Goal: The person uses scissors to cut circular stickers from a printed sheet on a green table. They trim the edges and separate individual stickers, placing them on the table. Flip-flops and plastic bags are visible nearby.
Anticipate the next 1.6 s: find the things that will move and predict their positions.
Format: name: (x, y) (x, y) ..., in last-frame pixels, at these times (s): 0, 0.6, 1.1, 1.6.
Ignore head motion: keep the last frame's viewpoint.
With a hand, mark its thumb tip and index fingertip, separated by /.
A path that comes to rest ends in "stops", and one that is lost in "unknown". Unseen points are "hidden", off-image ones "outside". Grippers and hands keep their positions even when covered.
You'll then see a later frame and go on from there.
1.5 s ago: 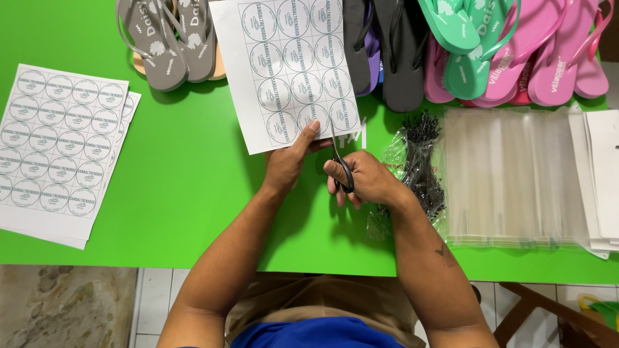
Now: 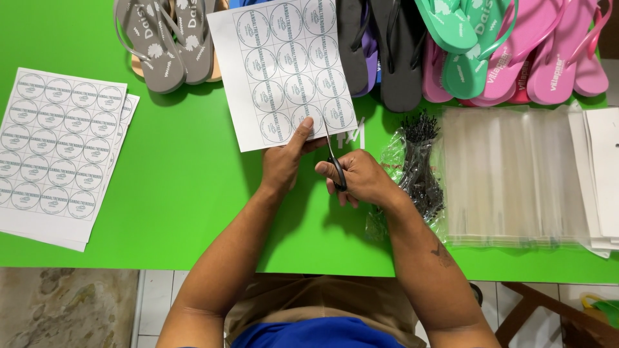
left hand: (312, 119)/(313, 123) (322, 118)/(320, 116) (323, 118)/(320, 116) (327, 119)/(324, 121)

